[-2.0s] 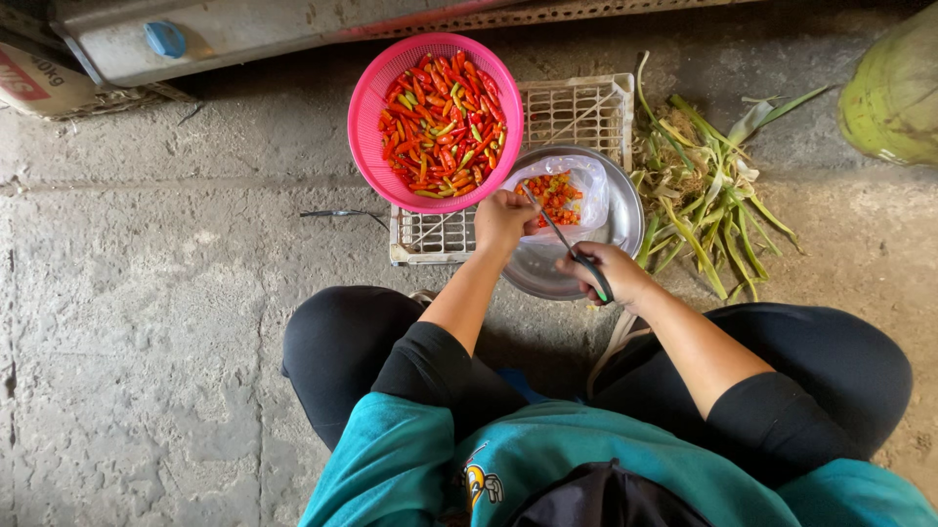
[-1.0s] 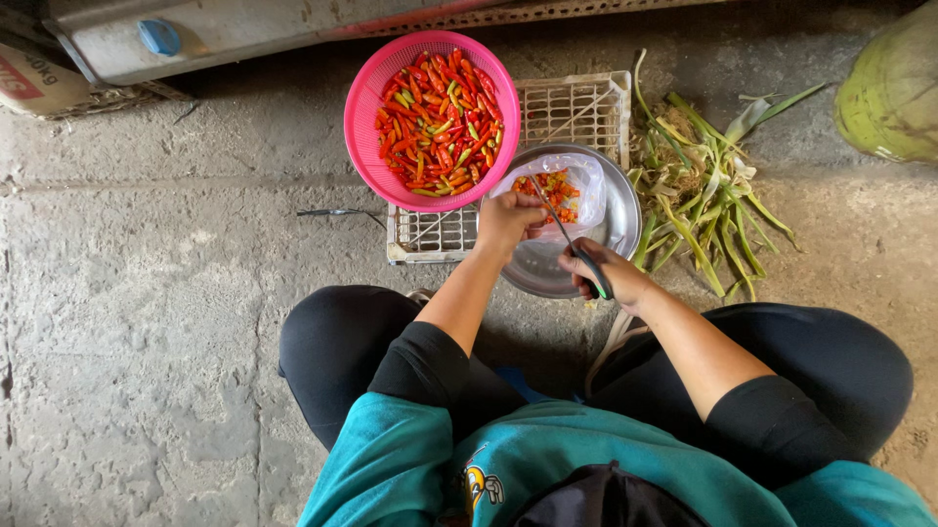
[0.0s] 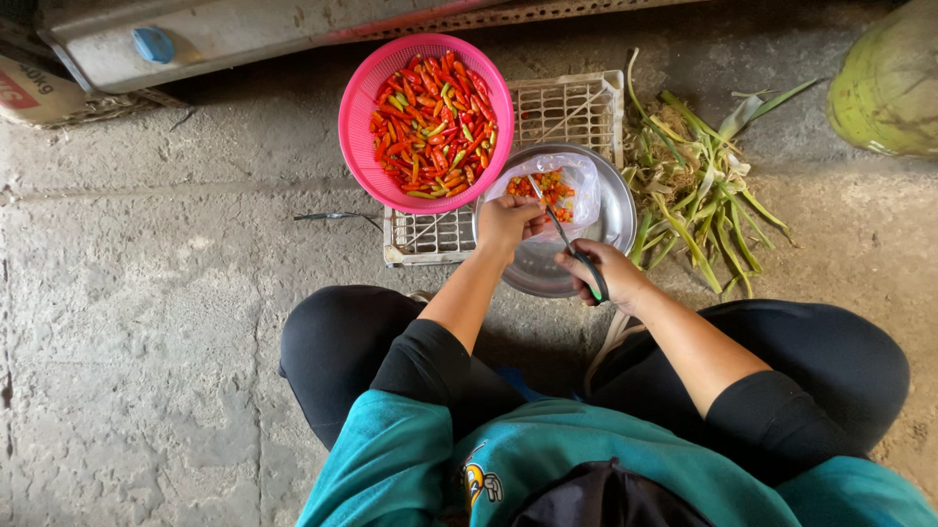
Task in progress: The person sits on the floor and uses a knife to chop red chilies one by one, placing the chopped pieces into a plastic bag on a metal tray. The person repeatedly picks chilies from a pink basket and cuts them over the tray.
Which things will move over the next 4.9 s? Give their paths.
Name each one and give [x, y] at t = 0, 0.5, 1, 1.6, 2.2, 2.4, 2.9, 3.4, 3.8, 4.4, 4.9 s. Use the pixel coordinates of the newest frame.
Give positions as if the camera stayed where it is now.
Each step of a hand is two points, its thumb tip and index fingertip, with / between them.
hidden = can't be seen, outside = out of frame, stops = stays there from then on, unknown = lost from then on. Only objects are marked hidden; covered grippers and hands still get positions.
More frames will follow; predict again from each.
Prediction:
handful of red and orange chilies: hidden hidden hidden [430, 117] [467, 136] [516, 177] [530, 211] [527, 214] [527, 212] stops
left hand: [540, 205]/[537, 206] [540, 205]/[535, 207] [452, 148]/[433, 126] [434, 117]/[431, 115] [473, 142]/[472, 133] [518, 174]/[518, 170] [530, 204]/[529, 197] [530, 205]/[526, 200] [531, 202]/[527, 200] [527, 201]/[522, 196] [530, 204]/[523, 186]

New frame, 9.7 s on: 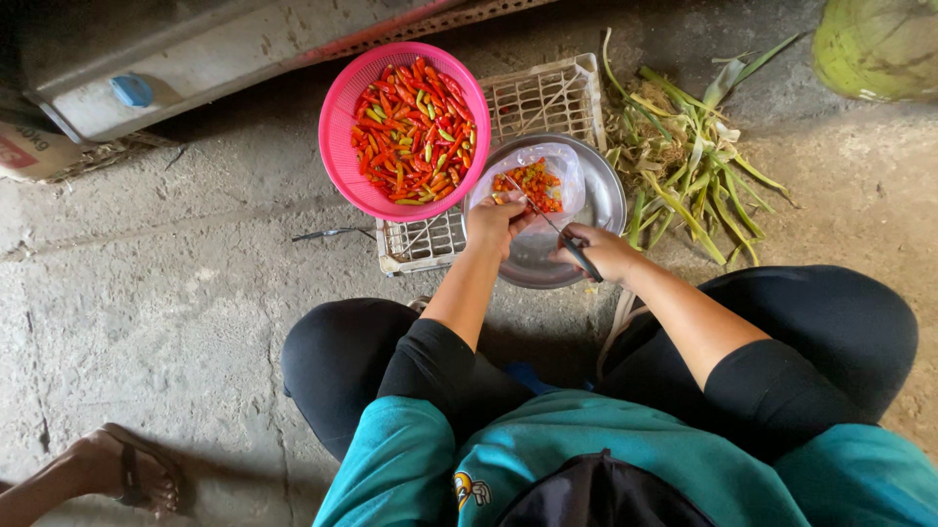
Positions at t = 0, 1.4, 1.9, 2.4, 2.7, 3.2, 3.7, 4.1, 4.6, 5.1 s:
handful of red and orange chilies: [519, 211] [506, 203] [498, 194] [507, 199] [513, 202] [506, 199] [509, 202] [510, 203] [524, 207] [521, 203]
left hand: [521, 200]/[515, 195] [512, 200]/[510, 194] [504, 187]/[491, 186] [515, 197]/[508, 191] [521, 198]/[514, 195] [513, 195]/[506, 191] [517, 200]/[510, 197] [508, 193]/[514, 191] [527, 206]/[526, 201] [522, 201]/[522, 198]

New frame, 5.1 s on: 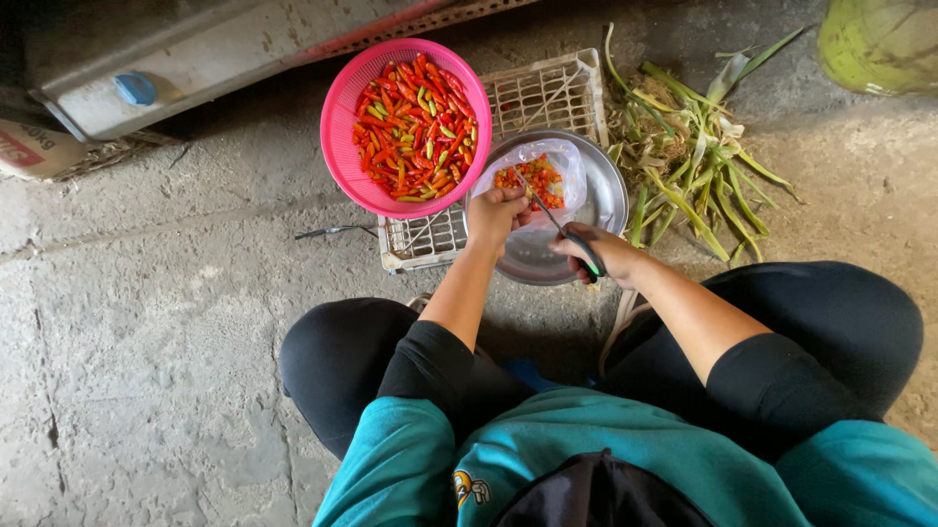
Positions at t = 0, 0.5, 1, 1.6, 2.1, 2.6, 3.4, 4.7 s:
handful of red chilies: hidden hidden hidden hidden hidden [427, 152] [453, 170] [511, 210]
left hand: [525, 199]/[526, 195] [523, 195]/[523, 194] [524, 197]/[524, 195] [522, 200]/[520, 192] [437, 161]/[414, 147] [436, 162]/[433, 156] [451, 173]/[453, 158] [510, 202]/[501, 199]

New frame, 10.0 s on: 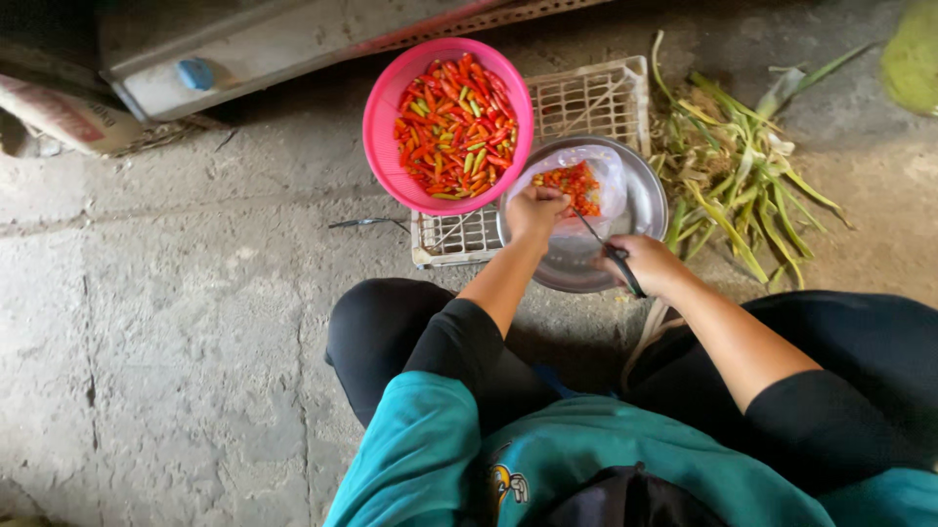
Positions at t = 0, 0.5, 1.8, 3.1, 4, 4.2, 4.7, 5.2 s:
left hand: [567, 196]/[558, 195] [484, 169]/[470, 160] [542, 201]/[542, 195] [558, 208]/[556, 204] [558, 210]/[554, 208] [557, 209]/[554, 207] stops

